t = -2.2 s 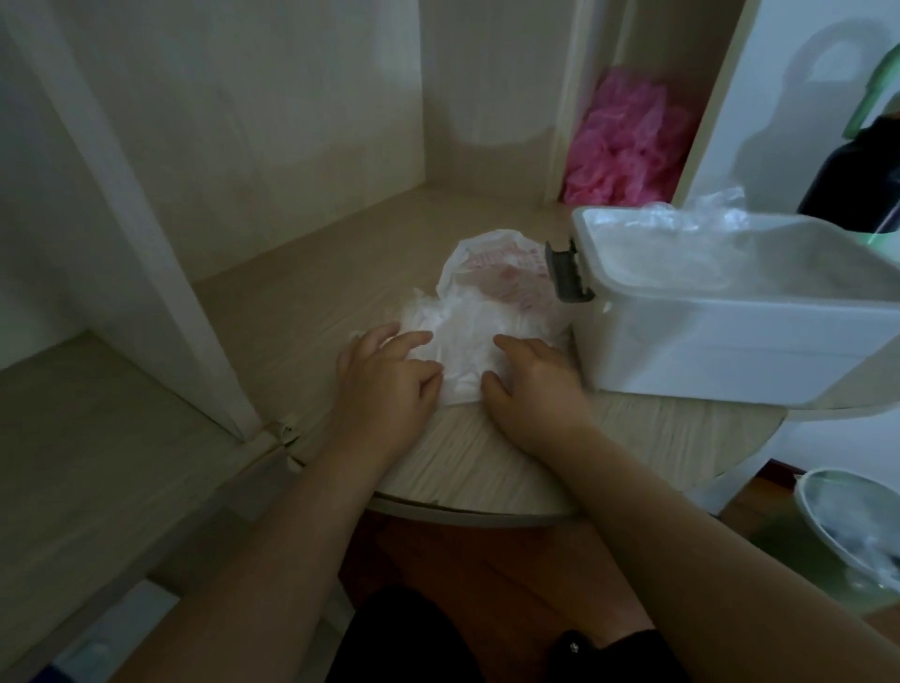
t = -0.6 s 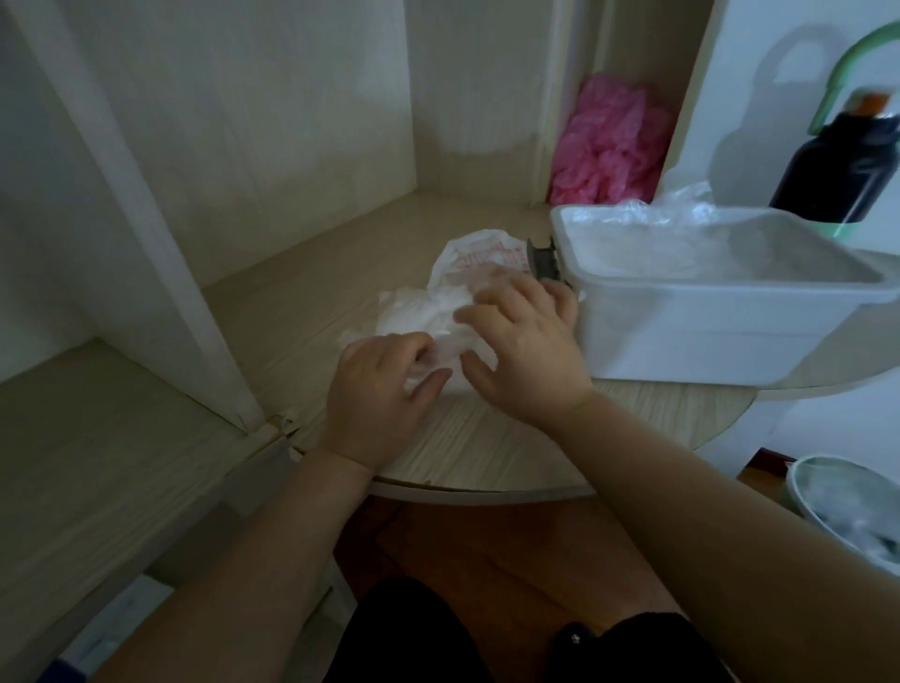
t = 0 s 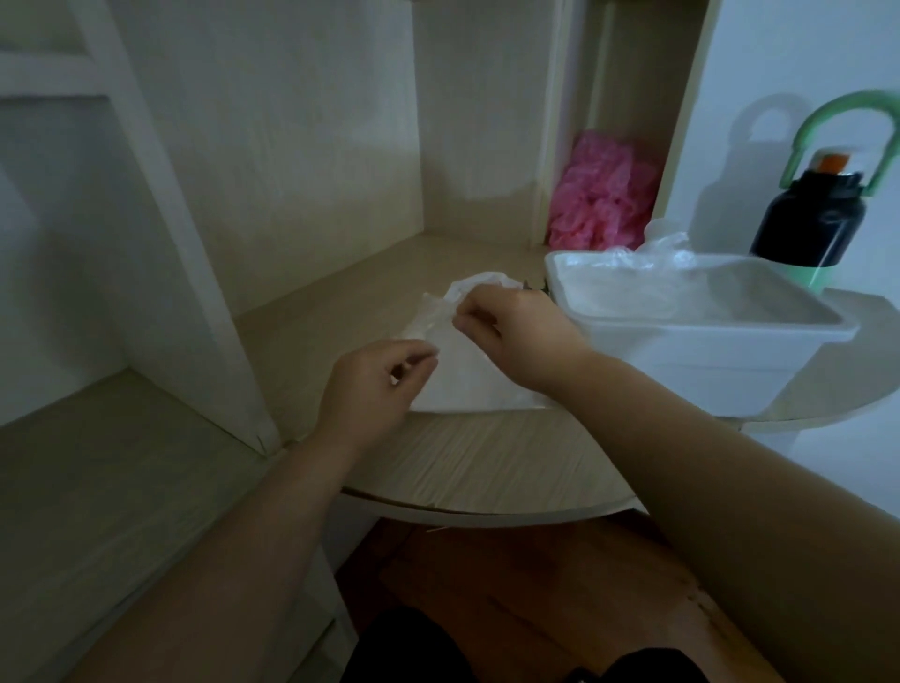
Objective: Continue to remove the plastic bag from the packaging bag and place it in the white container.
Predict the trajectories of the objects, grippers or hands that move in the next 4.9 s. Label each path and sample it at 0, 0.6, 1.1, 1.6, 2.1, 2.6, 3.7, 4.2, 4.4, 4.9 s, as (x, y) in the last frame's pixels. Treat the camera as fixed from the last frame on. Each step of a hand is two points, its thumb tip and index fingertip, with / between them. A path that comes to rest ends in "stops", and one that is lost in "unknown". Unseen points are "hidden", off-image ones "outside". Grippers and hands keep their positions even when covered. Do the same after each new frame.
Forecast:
clear plastic glove: (447, 352) (527, 256) (675, 286) (658, 307) (656, 294) stops
left hand: (434, 357)/(439, 343) (442, 221)/(448, 221) (641, 302)/(647, 289) (627, 333)/(634, 321) (644, 293)/(628, 287) (450, 344)/(448, 324) (446, 391)/(441, 380) (443, 391)/(368, 317) (449, 392)/(388, 321) (416, 353)/(414, 359)
right hand: (455, 312)/(459, 317) (618, 189)/(618, 216) (758, 261)/(753, 260) (678, 337)/(676, 313) (690, 284)/(681, 255) (484, 318)/(472, 308) (470, 390)/(493, 360) (490, 393)/(493, 396) (488, 391)/(489, 389) (474, 376)/(495, 356)

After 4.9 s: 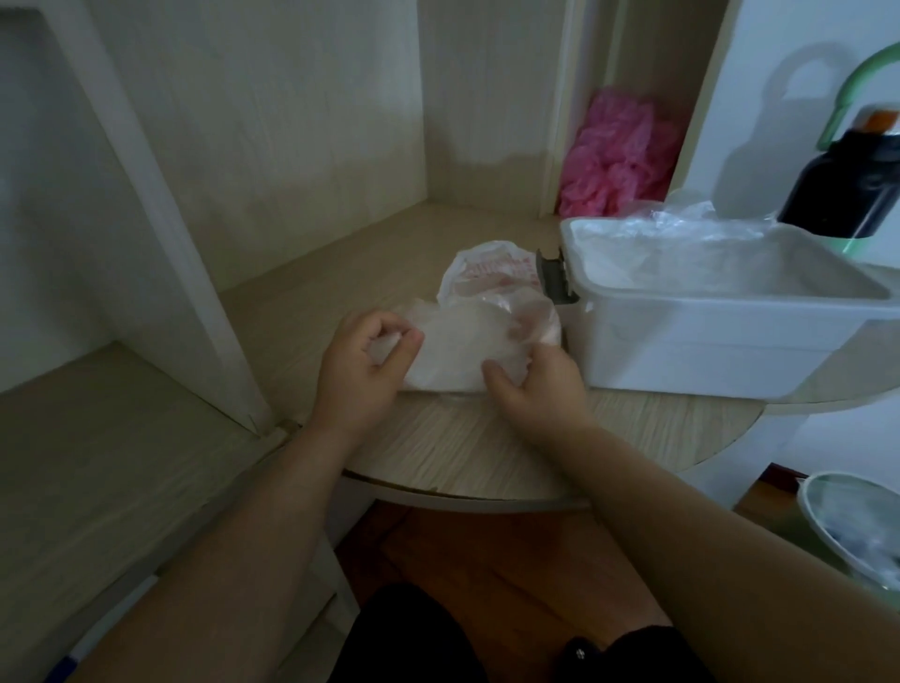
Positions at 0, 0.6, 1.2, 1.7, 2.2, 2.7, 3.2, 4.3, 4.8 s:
clear plastic glove: (464, 338) (486, 284) (682, 246) (670, 268) (658, 278) (681, 265) stops
clear plastic glove: hidden hidden hidden hidden hidden hidden (454, 346) (457, 340) (449, 328)
left hand: (418, 329)/(417, 335) (456, 184)/(441, 203) (652, 244)/(656, 234) (659, 305)/(638, 275) (657, 299)/(619, 282) (471, 276)/(466, 259) (446, 361)/(418, 340) (468, 371)/(392, 279) (458, 351)/(459, 338)
right hand: (481, 354)/(503, 332) (577, 203)/(570, 217) (754, 208)/(783, 222) (704, 264)/(716, 243) (703, 280)/(717, 271) (536, 238)/(527, 223) (494, 367)/(489, 360) (486, 365)/(505, 376) (458, 319)/(462, 257)

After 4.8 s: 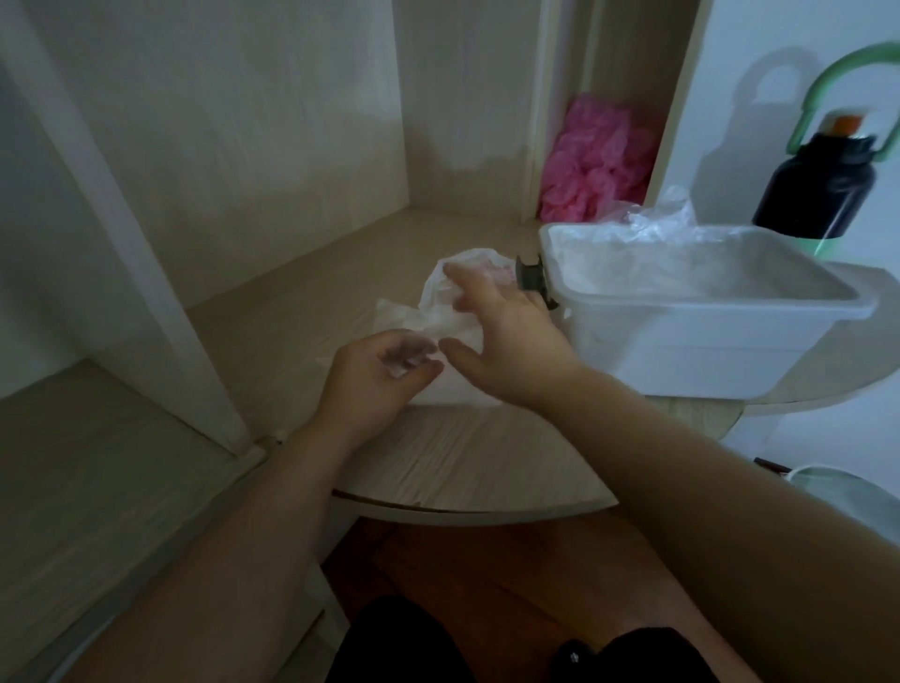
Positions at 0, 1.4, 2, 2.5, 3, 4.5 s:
clear plastic glove: (429, 338) (715, 244) (674, 271) (644, 263) stops
left hand: (440, 360)/(441, 347) (642, 196)/(642, 163) (612, 314)/(597, 308) (512, 239)/(511, 227) (426, 375)/(414, 349) (418, 321)/(418, 319)
right hand: (438, 328)/(442, 265) (736, 214)/(758, 176) (683, 323)/(673, 308) (595, 210)/(586, 195) (468, 372)/(474, 338) (445, 305)/(443, 274)

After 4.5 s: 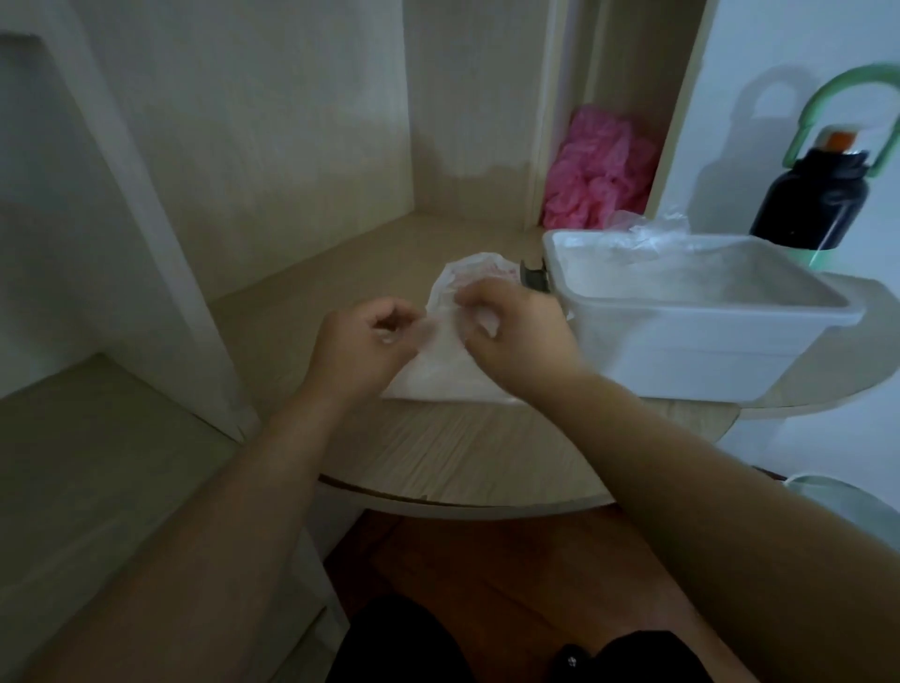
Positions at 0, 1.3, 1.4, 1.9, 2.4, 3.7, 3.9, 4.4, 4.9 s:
clear plastic glove: (443, 345) (689, 263) (687, 271) (652, 288) (645, 272) stops
clear plastic glove: hidden hidden hidden hidden hidden (452, 350) (457, 347) (451, 351) (445, 367)
left hand: (427, 321)/(428, 319) (671, 255)/(652, 254) (665, 293)/(643, 288) (617, 318)/(624, 311) (626, 269)/(620, 267) (432, 383)/(438, 383) (441, 367)/(438, 367) (445, 372)/(404, 299) (459, 379)/(424, 308)
right hand: (454, 306)/(453, 276) (741, 242)/(756, 262) (754, 256)/(790, 217) (689, 328)/(666, 302) (699, 249)/(695, 235) (486, 376)/(491, 340) (476, 378)/(496, 327) (459, 393)/(496, 321) (450, 368)/(452, 366)

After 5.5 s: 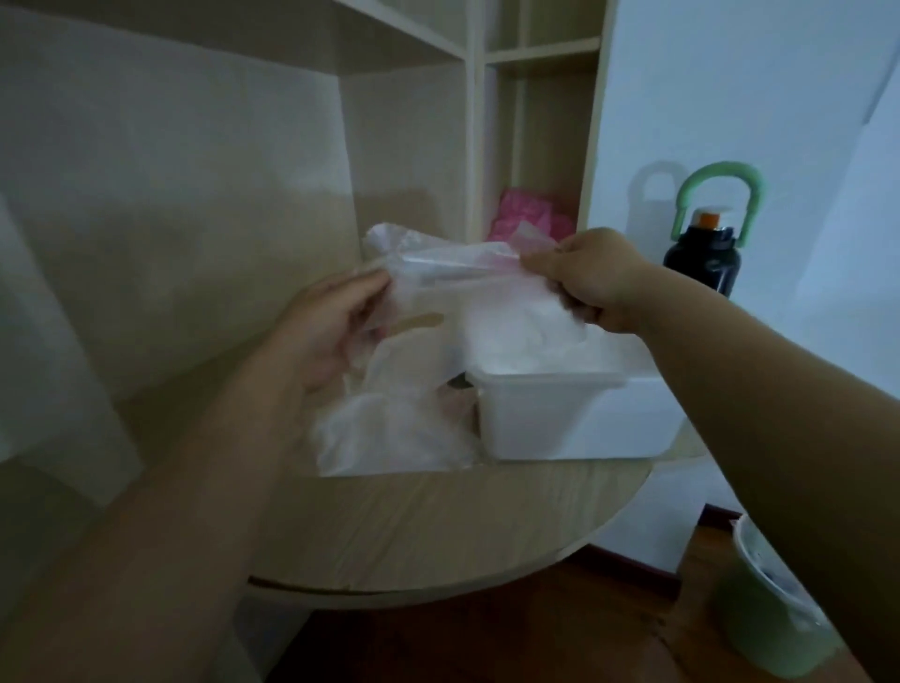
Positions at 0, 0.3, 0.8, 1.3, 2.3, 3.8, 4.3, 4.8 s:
clear plastic glove: (457, 289) (541, 315) (580, 342) (563, 355) (545, 346) hidden hidden hidden
clear plastic glove: hidden hidden hidden hidden (376, 421) (387, 366) (538, 304) (558, 338)
left hand: (392, 274)/(405, 276) (468, 291)/(469, 294) (542, 332)/(542, 300) (537, 386)/(530, 388) (365, 447)/(358, 424) (345, 368)/(346, 366) (471, 271)/(467, 287) (513, 286)/(491, 252)
right hand: (523, 257)/(557, 280) (602, 281)/(631, 309) (595, 298)/(623, 300) (599, 391)/(593, 380) (407, 445)/(411, 412) (413, 282)/(423, 316) (589, 287)/(601, 311) (612, 301)/(637, 283)

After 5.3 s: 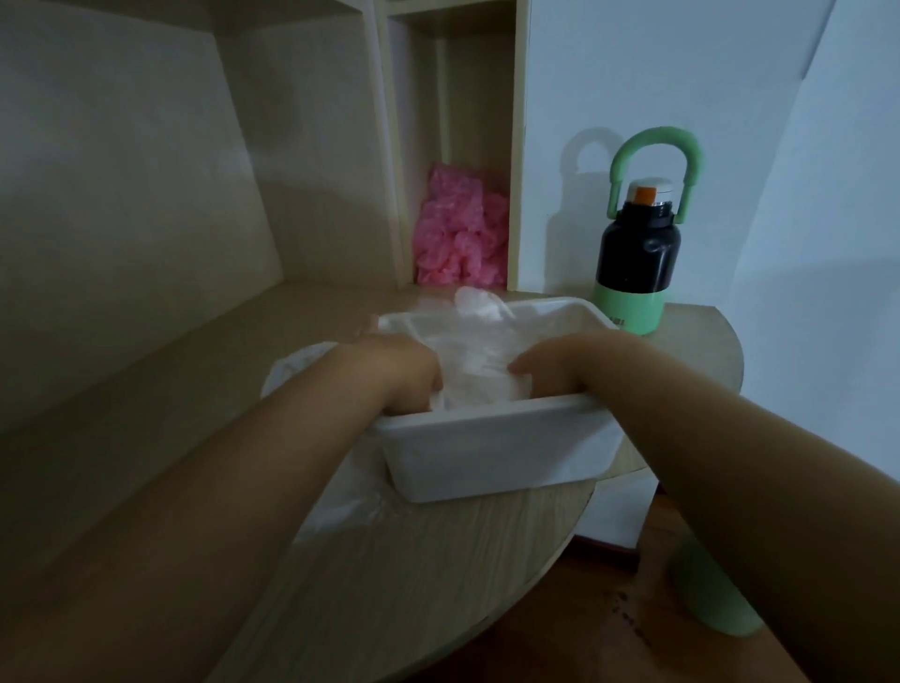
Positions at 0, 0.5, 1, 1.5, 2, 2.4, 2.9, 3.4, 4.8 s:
clear plastic glove: hidden hidden hidden (281, 462) (266, 480) (243, 494) (249, 421) (440, 297) (439, 369)
left hand: (432, 398)/(444, 384) (452, 381)/(446, 371) (263, 464)/(268, 437) (259, 496)/(256, 474) (243, 519)/(253, 517) (225, 521)/(186, 462) (236, 441)/(230, 420) (353, 294)/(356, 297) (394, 352)/(402, 332)
right hand: (521, 396)/(514, 372) (510, 349)/(507, 323) (269, 428)/(258, 403) (300, 500)/(315, 459) (285, 515)/(313, 423) (273, 533)/(318, 427) (248, 345)/(282, 379) (523, 270)/(545, 295) (460, 325)/(471, 325)

